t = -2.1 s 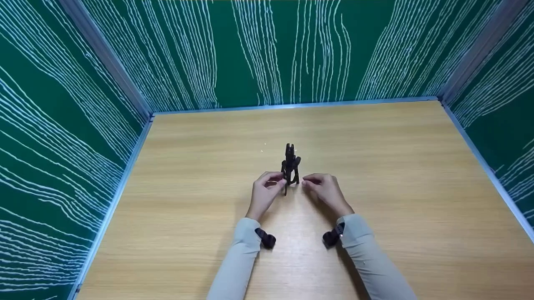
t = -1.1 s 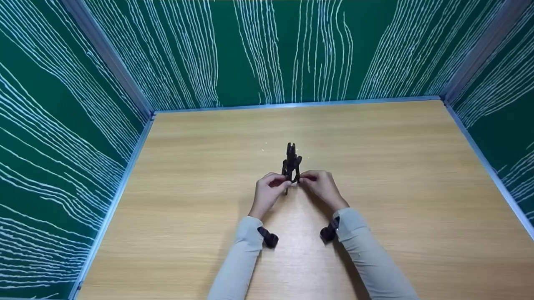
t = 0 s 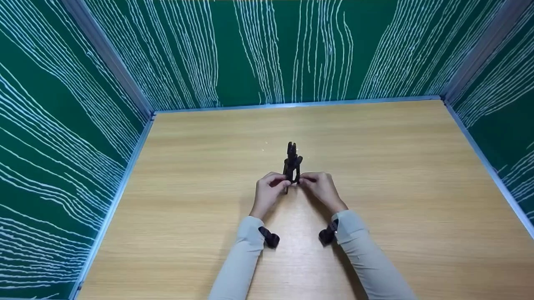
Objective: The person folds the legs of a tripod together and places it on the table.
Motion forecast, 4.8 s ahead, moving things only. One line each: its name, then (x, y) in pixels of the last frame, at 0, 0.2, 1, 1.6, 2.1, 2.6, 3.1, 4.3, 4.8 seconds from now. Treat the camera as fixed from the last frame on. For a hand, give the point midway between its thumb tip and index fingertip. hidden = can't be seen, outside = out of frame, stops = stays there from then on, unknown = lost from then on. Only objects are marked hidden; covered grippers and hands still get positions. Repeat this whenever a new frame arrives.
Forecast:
left hand: (300, 178) (300, 178) (300, 178) (293, 164) (302, 146) (308, 145) (308, 146) (304, 146) (297, 148)

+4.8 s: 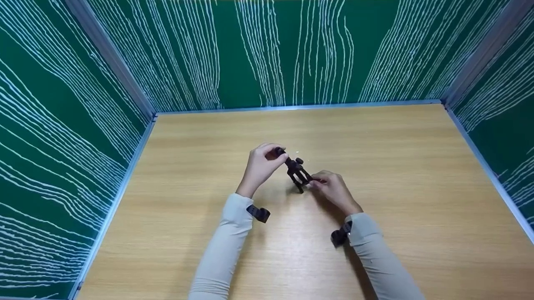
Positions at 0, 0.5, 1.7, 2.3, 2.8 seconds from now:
small black tripod: (294, 167) (294, 170) (299, 175) stops
left hand: (297, 151) (290, 157) (288, 171) stops
right hand: (320, 179) (328, 178) (336, 172) stops

